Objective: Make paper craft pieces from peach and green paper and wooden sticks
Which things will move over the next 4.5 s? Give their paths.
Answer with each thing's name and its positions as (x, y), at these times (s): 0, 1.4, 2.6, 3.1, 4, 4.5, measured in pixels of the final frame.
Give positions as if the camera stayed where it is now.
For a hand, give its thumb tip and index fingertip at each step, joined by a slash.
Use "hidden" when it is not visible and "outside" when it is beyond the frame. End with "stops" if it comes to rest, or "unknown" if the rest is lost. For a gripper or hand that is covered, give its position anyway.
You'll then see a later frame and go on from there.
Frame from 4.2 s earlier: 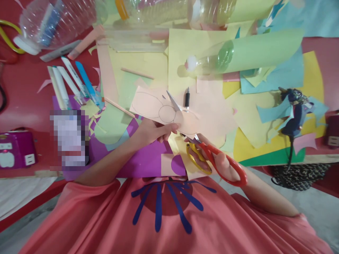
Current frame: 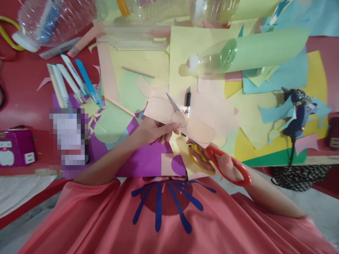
scissors with red and yellow handles: (201, 146) hidden (213, 140) (216, 139) (205, 132) (188, 139)
peach paper piece with three drawn ovals: (179, 120) (180, 129) (172, 128) (170, 129) (166, 117) (142, 113)
left hand: (184, 127)/(173, 136) (179, 124)/(169, 136) (173, 118)/(162, 129) (174, 120)/(155, 129) (179, 119)/(171, 115) (157, 106)/(156, 121)

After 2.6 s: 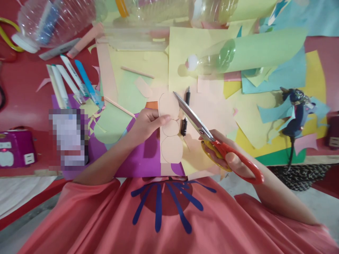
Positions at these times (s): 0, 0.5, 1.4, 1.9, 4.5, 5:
scissors with red and yellow handles: (212, 140) (215, 139) (204, 132) (188, 139) hidden (197, 143)
peach paper piece with three drawn ovals: (171, 128) (169, 130) (166, 117) (141, 114) (140, 96) (136, 104)
left hand: (172, 118)/(161, 129) (173, 120)/(154, 130) (179, 119)/(171, 116) (156, 107)/(156, 121) (156, 97)/(159, 117) (159, 106)/(162, 119)
right hand: (231, 157)/(199, 142) (243, 158)/(200, 143) (235, 139)/(191, 138) (203, 147)/(173, 139) unknown

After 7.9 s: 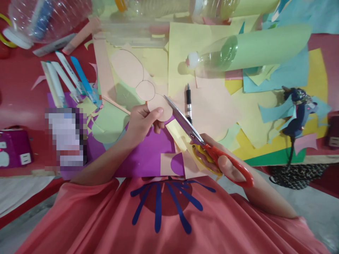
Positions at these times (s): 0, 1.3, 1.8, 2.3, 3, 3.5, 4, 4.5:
peach paper piece with three drawn ovals: (146, 91) (156, 95) (162, 93) (166, 92) (168, 94) (168, 103) (171, 106) (170, 106)
left hand: (162, 109)/(161, 123) (169, 116)/(164, 126) (166, 111)/(161, 126) (163, 109)/(160, 124) (163, 110)/(162, 124) (163, 111)/(154, 123) (167, 115)/(158, 127) (167, 115)/(159, 127)
right hand: (219, 164)/(188, 147) (223, 158)/(190, 149) (222, 160)/(195, 149) unknown

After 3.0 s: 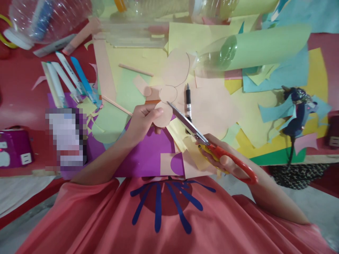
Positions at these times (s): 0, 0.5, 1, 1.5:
scissors with red and yellow handles: (208, 145) (204, 145) (200, 144) (199, 144)
peach paper piece with three drawn ovals: (168, 94) (168, 103) (171, 106) (170, 106)
left hand: (163, 110)/(161, 124) (163, 111)/(154, 123) (167, 115)/(158, 127) (167, 115)/(158, 127)

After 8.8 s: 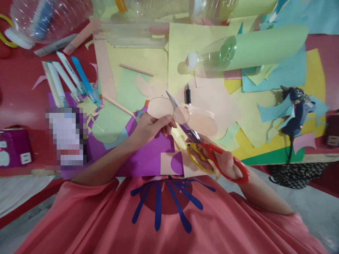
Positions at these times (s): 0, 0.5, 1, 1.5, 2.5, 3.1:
peach paper piece with three drawn ovals: (181, 115) (182, 115) (177, 120) (179, 127) (173, 129) (174, 137)
left hand: (176, 117)/(175, 128) (175, 116)/(174, 128) (171, 112)/(166, 124) (177, 120)/(168, 131) (169, 115)/(159, 127) (172, 118)/(163, 129)
right hand: (234, 153)/(185, 144) (232, 157)/(187, 147) (225, 160)/(197, 154) (230, 163)/(197, 158) (226, 162)/(195, 149) unknown

